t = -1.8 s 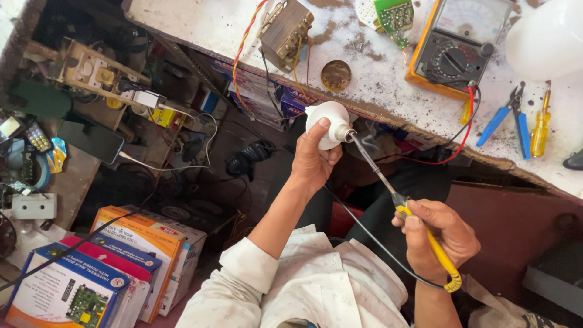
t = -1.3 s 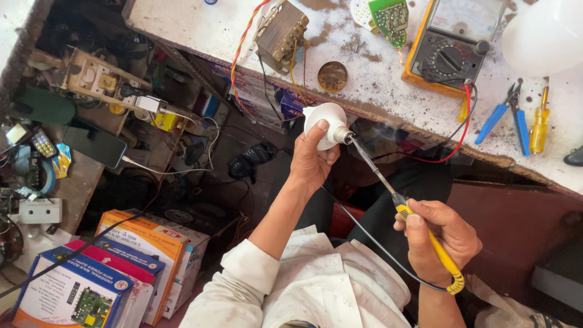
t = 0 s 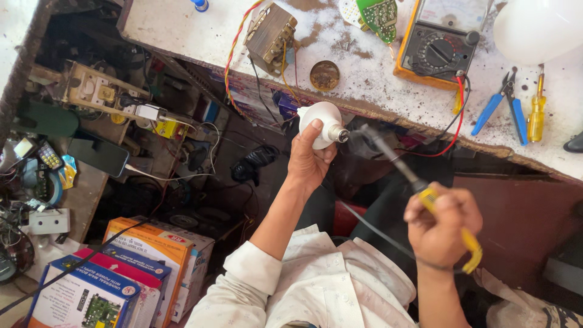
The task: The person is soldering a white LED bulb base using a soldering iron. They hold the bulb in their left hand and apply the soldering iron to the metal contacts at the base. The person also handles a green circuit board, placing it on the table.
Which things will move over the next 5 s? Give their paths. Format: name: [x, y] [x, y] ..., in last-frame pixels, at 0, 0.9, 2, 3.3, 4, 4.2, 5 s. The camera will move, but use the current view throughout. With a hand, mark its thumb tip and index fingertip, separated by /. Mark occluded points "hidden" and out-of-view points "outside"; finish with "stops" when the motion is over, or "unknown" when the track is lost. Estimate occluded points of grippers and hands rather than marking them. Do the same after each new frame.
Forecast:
yellow-handled soldering iron: [429, 198] [400, 214] stops
right hand: [445, 197]/[434, 192] [408, 215]/[408, 206] stops

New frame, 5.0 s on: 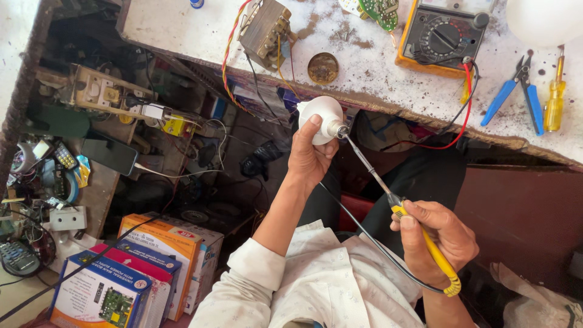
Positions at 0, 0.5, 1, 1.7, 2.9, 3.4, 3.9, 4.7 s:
yellow-handled soldering iron: [401, 212] [402, 212] [432, 202] [432, 187] [401, 210] stops

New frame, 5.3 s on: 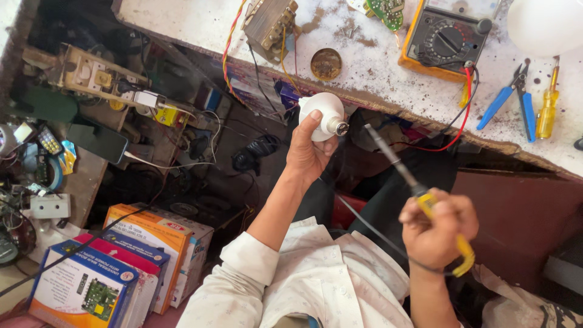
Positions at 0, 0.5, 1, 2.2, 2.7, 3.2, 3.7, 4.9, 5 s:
white LED bulb base housing: [323, 115] [326, 118] [317, 119] [174, 157] [200, 150] [301, 160] [412, 141] [538, 60] [534, 69]
yellow-handled soldering iron: [427, 202] [435, 160] [445, 185] [178, 4] outside stops
left hand: [315, 111]/[334, 109] [319, 112]/[336, 112] [306, 117]/[329, 117] [185, 151]/[145, 144] [219, 151]/[154, 136] [311, 171]/[281, 134] [405, 168]/[386, 97] [343, 187]/[340, 165] [346, 158]/[345, 139]
right hand: [443, 202]/[436, 199] [452, 164]/[442, 156] [472, 189]/[447, 186] [181, 41]/[166, 12] [206, 57]/[192, 47] [312, 179]/[315, 144] [427, 165]/[439, 135] [537, 88]/[565, 77] [553, 101]/[577, 93]

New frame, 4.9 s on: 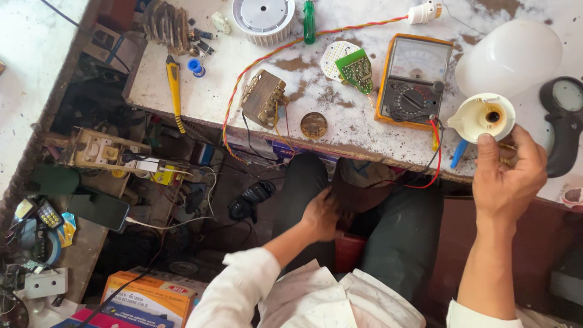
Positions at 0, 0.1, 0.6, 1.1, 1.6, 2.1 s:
green circuit board: [355, 70] [355, 70] [355, 70] [355, 70] [358, 64] [383, 163]
left hand: [339, 234]/[334, 212] [339, 205]/[335, 187] [379, 234]/[375, 218] [341, 64]/[331, 62] [335, 67]/[337, 72] [356, 169]/[359, 168]
right hand: [488, 142]/[508, 131] [504, 152]/[521, 144] [390, 225]/[429, 204] [366, 218]/[363, 209] [381, 213]/[379, 205] [414, 176]/[407, 165]

